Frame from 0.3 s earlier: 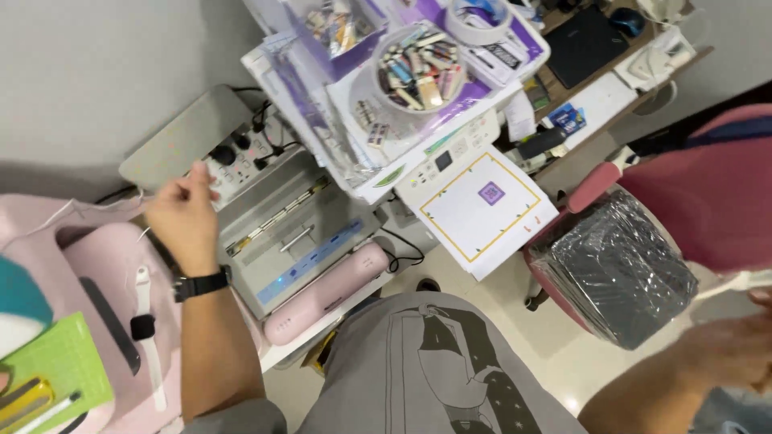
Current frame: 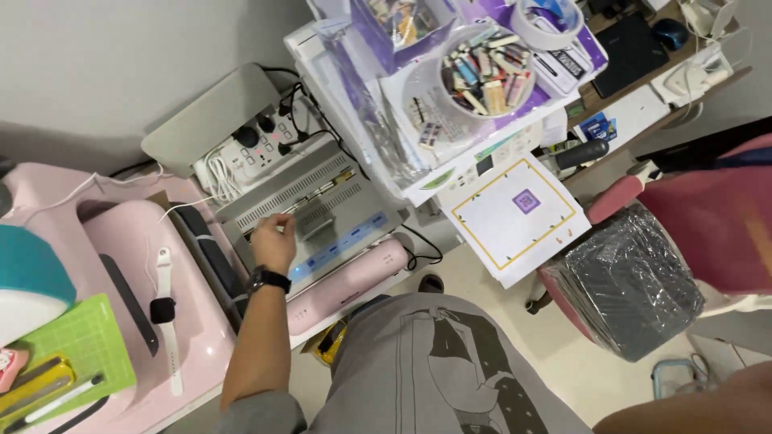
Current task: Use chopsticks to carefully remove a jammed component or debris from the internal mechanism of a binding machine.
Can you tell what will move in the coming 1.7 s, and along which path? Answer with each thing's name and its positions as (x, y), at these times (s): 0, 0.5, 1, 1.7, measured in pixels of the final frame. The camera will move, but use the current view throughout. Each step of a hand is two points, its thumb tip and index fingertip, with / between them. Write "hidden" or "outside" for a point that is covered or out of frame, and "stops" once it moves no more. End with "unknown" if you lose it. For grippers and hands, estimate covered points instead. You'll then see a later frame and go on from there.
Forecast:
pair of wooden chopsticks: hidden (361, 250) (324, 208) (319, 217)
left hand: (288, 218)/(288, 218) (299, 232)/(296, 233) (304, 223)/(326, 227) (321, 206)/(329, 208)
right hand: outside (373, 263)/(358, 259) (323, 209)/(323, 204) (319, 214)/(320, 215)

